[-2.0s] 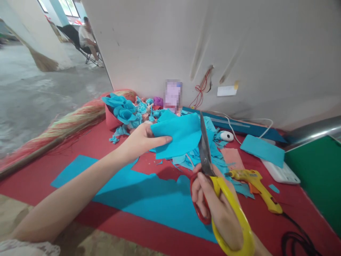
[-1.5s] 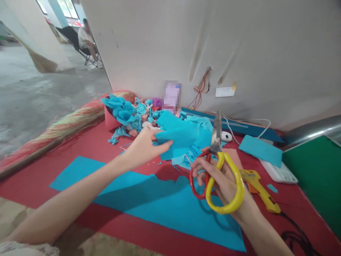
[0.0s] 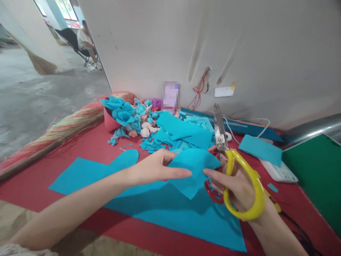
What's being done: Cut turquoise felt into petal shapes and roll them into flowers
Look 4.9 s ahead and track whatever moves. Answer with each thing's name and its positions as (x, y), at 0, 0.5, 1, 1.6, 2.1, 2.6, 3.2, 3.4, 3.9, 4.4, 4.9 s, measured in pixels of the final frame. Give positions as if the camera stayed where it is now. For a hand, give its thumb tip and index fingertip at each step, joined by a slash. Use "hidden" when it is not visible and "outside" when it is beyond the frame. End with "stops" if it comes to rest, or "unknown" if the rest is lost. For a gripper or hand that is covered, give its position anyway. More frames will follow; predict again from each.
scissors with yellow and red handles: (223, 148) (236, 148) (213, 166) (209, 170) (208, 172) (207, 171) (204, 171) (206, 172) (208, 173) (208, 173) (205, 173)
petal-shaped turquoise felt piece: (193, 171) (191, 159) (176, 138) (170, 133) (175, 138) (175, 139) (177, 140) (177, 140) (175, 138) (172, 131) (173, 133)
left hand: (190, 170)/(178, 179) (188, 163)/(179, 175) (178, 143)/(173, 150) (173, 134)/(170, 139) (178, 144)/(169, 153) (179, 144)/(176, 149) (179, 146)/(178, 150) (178, 145)/(169, 154) (176, 142)/(164, 150) (172, 136)/(169, 136) (173, 137)/(169, 140)
right hand: (203, 168)/(207, 157) (215, 157)/(217, 150) (201, 171)/(197, 165) (201, 184)/(192, 176) (196, 175)/(193, 169) (196, 173)/(189, 171) (193, 174)/(190, 189) (194, 175)/(193, 193) (195, 174)/(190, 176) (196, 172)/(192, 175) (191, 180)/(188, 175)

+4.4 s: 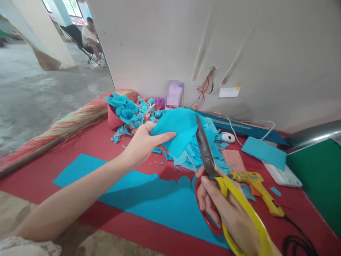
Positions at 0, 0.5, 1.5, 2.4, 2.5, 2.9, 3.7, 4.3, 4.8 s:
scissors with yellow and red handles: (213, 174) (209, 174) (213, 174) (212, 173) (212, 172) (213, 172) (219, 155) (240, 153) (252, 154)
petal-shaped turquoise felt piece: (177, 130) (178, 132) (179, 133) (180, 134) (181, 135) (180, 136) (177, 138) (195, 160) (204, 162)
left hand: (177, 135)/(174, 135) (178, 137)/(173, 139) (176, 134)/(167, 140) (177, 135)/(176, 123) (178, 138)/(176, 125) (178, 138)/(176, 122) (174, 142)/(174, 131) (191, 161)/(182, 144) (199, 165)/(186, 170)
right hand: (200, 172)/(196, 176) (196, 181)/(192, 175) (202, 172)/(197, 176) (197, 176)/(195, 175) (198, 175)/(195, 176) (200, 172)/(195, 175) (204, 161)/(203, 160) (210, 163)/(216, 151) (218, 158)/(228, 150)

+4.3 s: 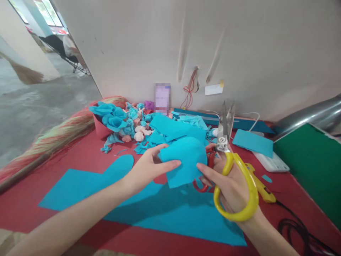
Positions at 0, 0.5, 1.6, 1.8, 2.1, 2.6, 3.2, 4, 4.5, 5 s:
scissors with yellow and red handles: (224, 149) (235, 148) (245, 151) (245, 151) (247, 151) (232, 155) (218, 157) (223, 155) (214, 156) (201, 172)
petal-shaped turquoise felt piece: (184, 161) (193, 162) (188, 159) (188, 159) (189, 158) (189, 170) (183, 169) (183, 173) (164, 145) (153, 132)
left hand: (179, 162)/(172, 146) (186, 166)/(176, 172) (179, 166)/(166, 177) (180, 167)/(167, 179) (180, 167)/(173, 176) (183, 169)/(180, 167) (179, 159)/(167, 165) (189, 181)/(190, 183) (175, 154)/(175, 151) (163, 137)/(164, 140)
right hand: (197, 162)/(203, 149) (205, 156)/(214, 147) (206, 158)/(216, 154) (206, 157)/(216, 155) (207, 159)/(216, 151) (199, 164)/(211, 155) (192, 169)/(200, 154) (196, 167)/(205, 157) (200, 171)/(199, 154) (192, 179)/(186, 169)

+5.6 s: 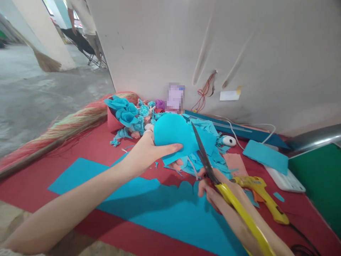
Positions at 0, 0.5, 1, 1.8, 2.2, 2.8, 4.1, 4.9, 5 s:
petal-shaped turquoise felt piece: (175, 137) (174, 137) (172, 134) (182, 149) (181, 149) (178, 144) (199, 185) (187, 160) (183, 155)
left hand: (186, 147)/(179, 145) (186, 146)/(179, 148) (182, 143)/(179, 144) (191, 157)/(188, 163) (192, 156)/(188, 162) (188, 154)/(186, 160) (202, 196)/(211, 188) (190, 166)/(197, 159) (187, 160)/(193, 152)
right hand: (202, 182)/(200, 189) (201, 178)/(198, 183) (204, 189)/(196, 181) (207, 187)/(198, 183) unknown

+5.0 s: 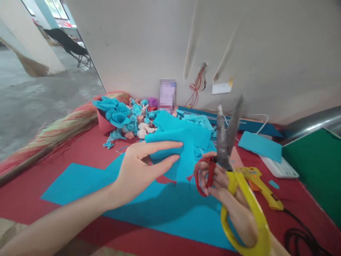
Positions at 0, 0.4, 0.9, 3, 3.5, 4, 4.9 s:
scissors with yellow and red handles: hidden (201, 183) (201, 187) hidden hidden (202, 171) (241, 153)
petal-shaped turquoise felt piece: (173, 152) (164, 141) (167, 144) (171, 150) (174, 155) (175, 155) (197, 161)
left hand: (177, 157)/(183, 148) (173, 149)/(171, 135) (176, 151)/(173, 136) (181, 155)/(178, 142) (182, 159)/(181, 146) (183, 161)/(182, 148) (195, 175)/(189, 181)

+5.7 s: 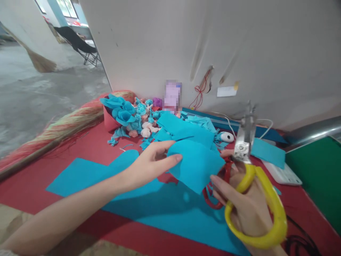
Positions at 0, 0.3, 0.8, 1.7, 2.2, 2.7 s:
scissors with yellow and red handles: (242, 157) (223, 164) (241, 166) (235, 158) (236, 160) (205, 173)
petal-shaped turquoise felt piece: (195, 164) (188, 166) (197, 158) (191, 176) (190, 178) (169, 140)
left hand: (183, 155)/(180, 162) (183, 149)/(179, 155) (201, 182)/(200, 170) (185, 156)/(188, 141) (201, 179)/(203, 177) (176, 136)/(177, 132)
right hand: (208, 172)/(217, 158) (195, 178)/(200, 166) (201, 178)/(217, 196) (206, 172)/(211, 170) (202, 173)/(209, 164) (195, 177)/(192, 173)

